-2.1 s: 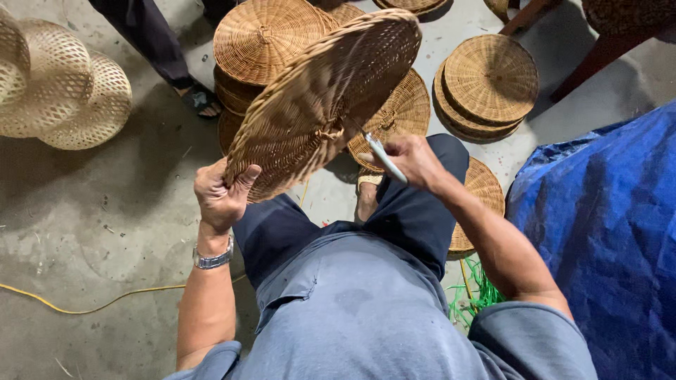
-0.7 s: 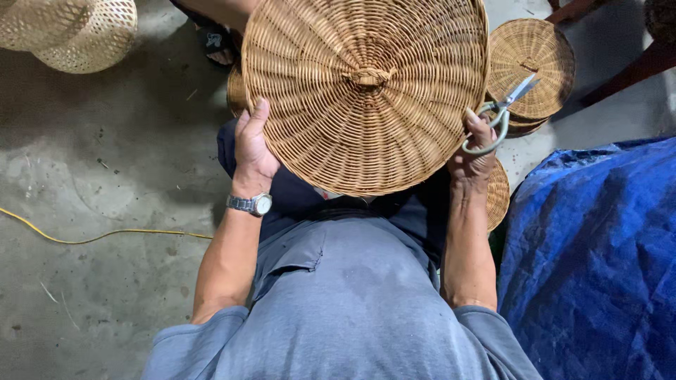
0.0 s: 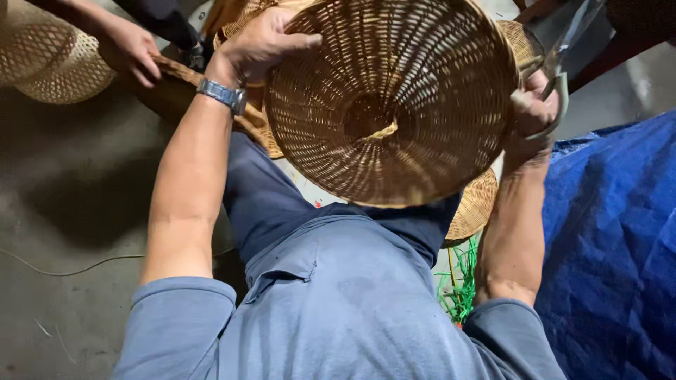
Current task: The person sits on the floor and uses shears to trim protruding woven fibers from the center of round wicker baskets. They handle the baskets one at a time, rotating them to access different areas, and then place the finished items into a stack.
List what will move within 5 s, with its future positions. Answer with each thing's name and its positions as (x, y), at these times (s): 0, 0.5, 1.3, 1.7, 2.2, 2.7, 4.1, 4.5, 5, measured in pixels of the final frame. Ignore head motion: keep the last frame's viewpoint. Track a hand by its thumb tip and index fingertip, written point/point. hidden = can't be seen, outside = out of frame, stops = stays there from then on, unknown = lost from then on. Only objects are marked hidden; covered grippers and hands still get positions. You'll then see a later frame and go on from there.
grey-handled metal shears: (558, 65) (492, 113) (516, 119) (514, 113) (481, 118) (512, 113) (474, 115) (451, 127) (409, 82)
round wicker lid with loop handle: (391, 100) (375, 69) (391, 94) (379, 118) (359, 91) (393, 94) (376, 56) (356, 79) (356, 77)
left hand: (313, 44)/(318, 41) (270, 60)/(292, 57) (268, 88)/(296, 76) (279, 73)/(299, 77) (248, 72)/(275, 63) (283, 104)/(313, 97) (280, 101)/(319, 90) (309, 111)/(322, 100) (294, 94)/(318, 81)
right hand: (519, 85)/(515, 82) (470, 113)/(475, 125) (499, 132)/(490, 116) (496, 126)/(490, 116) (477, 134)/(466, 127) (490, 132)/(478, 117) (460, 115)/(451, 99) (435, 123)/(430, 115) (392, 95)/(413, 73)

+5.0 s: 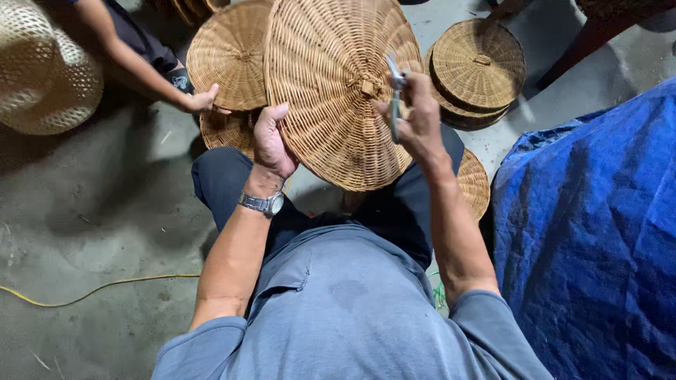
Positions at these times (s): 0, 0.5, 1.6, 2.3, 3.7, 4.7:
grey-handled metal shears: (396, 90) (378, 74) (424, 65) (474, 65) (517, 135) (483, 153)
round wicker lid with loop handle: (343, 87) (350, 108) (396, 110) (413, 106) (403, 122) (403, 146)
left hand: (282, 104)/(305, 90) (253, 99)/(281, 86) (300, 115)/(319, 105) (306, 113)/(318, 108) (308, 108)/(314, 93) (409, 222)/(420, 165)
right hand: (379, 103)/(400, 82) (365, 97)/(386, 83) (401, 92)/(431, 81) (437, 89)/(453, 80) (478, 140)/(492, 122) (463, 154)/(492, 152)

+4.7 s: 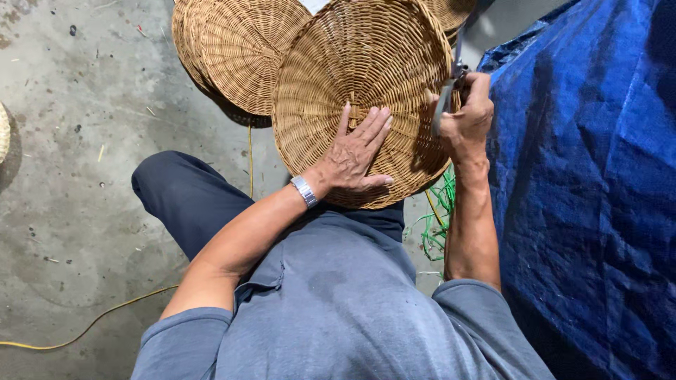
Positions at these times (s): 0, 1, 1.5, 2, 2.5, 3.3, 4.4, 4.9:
grey-handled metal shears: (450, 84) (405, 99) (539, 21) (349, 109) (328, 116) (444, 96) (316, 134) (320, 126)
round wicker lid with loop handle: (364, 102) (359, 104) (389, 100) (355, 101) (347, 106) (320, 96) (333, 105) (343, 107)
left hand: (393, 180)/(389, 117) (387, 177)/(383, 134) (319, 39)/(320, 0) (292, 54)/(295, 15) (289, 64)/(299, 27) (223, 46)/(227, 28) (282, 20)/(285, 5) (297, 42)/(297, 26)
right hand: (429, 92)/(459, 81) (418, 110)/(430, 94) (481, 45)/(517, 28) (359, 128)/(366, 88) (332, 131)/(345, 102) (411, 112)/(435, 104) (325, 146)/(330, 103) (327, 142)/(333, 109)

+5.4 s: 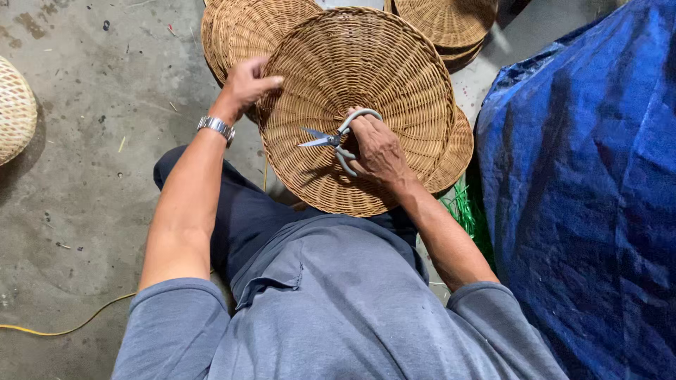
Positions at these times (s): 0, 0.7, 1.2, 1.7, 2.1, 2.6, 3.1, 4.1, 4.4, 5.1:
grey-handled metal shears: (337, 141) (304, 133) (414, 104) (433, 108) (441, 106) (464, 101) (459, 73) (309, 17) (309, 22) (341, 16)
round wicker lid with loop handle: (357, 112) (324, 104) (322, 93) (307, 98) (315, 93) (327, 95) (317, 96) (227, 64) (236, 73) (248, 87)
left hand: (282, 79)/(272, 51) (246, 81)/(244, 62) (225, 63)/(221, 40) (212, 83)/(203, 44) (211, 80)/(197, 41) (217, 96)/(222, 82) (201, 109)/(206, 89) (201, 131)/(181, 102) (202, 133)/(186, 106) (261, 153)/(261, 127)
right hand: (340, 150)/(348, 121) (307, 141)/(323, 120) (393, 112)/(433, 97) (400, 113)/(421, 113) (403, 116)/(433, 113) (423, 118)/(453, 104) (421, 105)/(449, 87) (299, 65)/(338, 8) (308, 44)/(344, 31) (314, 25)/(324, 38)

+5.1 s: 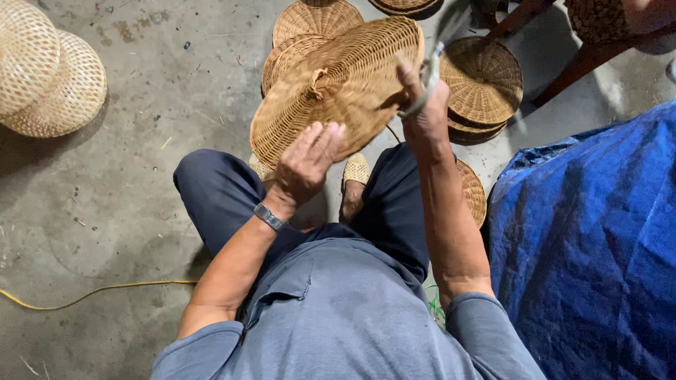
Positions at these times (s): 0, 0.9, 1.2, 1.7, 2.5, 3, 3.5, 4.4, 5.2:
grey-handled metal shears: (433, 63) (451, 115) (451, 116) (423, 77) (411, 52) (505, 169) (465, 206) (446, 199) (438, 171)
round wicker lid with loop handle: (338, 93) (340, 70) (342, 70) (320, 78) (372, 66) (472, 171) (441, 206) (431, 201) (429, 179)
round wicker lid with loop handle: hidden hidden hidden hidden hidden (363, 92) (363, 92) (350, 103) (357, 59)
left hand: (325, 150)/(338, 127) (227, 112)/(263, 91) (279, 138)/(283, 113) (281, 138)/(286, 117) (272, 113)/(288, 92) (288, 115)/(288, 106) (298, 134)/(295, 132) (313, 126)/(293, 121) (304, 52)/(296, 48)
right hand: (410, 64)/(411, 76) (440, 123)/(430, 102) (438, 119)/(427, 103) (395, 92)/(412, 92) (392, 68)/(408, 64) (479, 173)/(495, 177) (448, 204)/(453, 208) (436, 196)/(444, 204) (422, 169)/(434, 175)

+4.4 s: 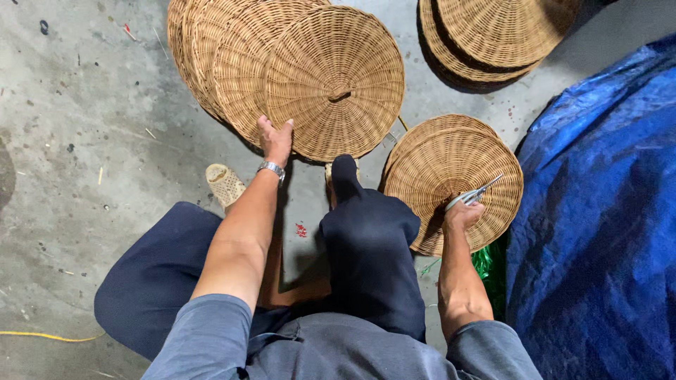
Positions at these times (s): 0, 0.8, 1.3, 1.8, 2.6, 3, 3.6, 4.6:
grey-handled metal shears: (471, 195) (461, 175) (499, 128) (454, 208) (433, 234) (445, 180) (455, 197) (550, 208)
round wicker lid with loop handle: (453, 191) (449, 182) (459, 309) stops
round wicker lid with loop handle: (334, 84) (323, 50) (286, 147) (261, 177) (268, 184) (277, 204) (285, 169) (372, 150)
left hand: (291, 121)/(265, 116) (238, 58)/(227, 45) (76, 123)/(79, 94) (141, 292)/(171, 243) (156, 262)/(158, 238) (103, 290)/(130, 251) (196, 283)/(193, 260) (216, 258)/(238, 219)
right hand: (460, 191)/(469, 201) (439, 172)/(455, 179) (468, 159)/(448, 128) (415, 221)/(404, 193) (420, 235)/(401, 213) (422, 191)/(409, 174) (434, 196)/(419, 181) (509, 206)/(500, 189)

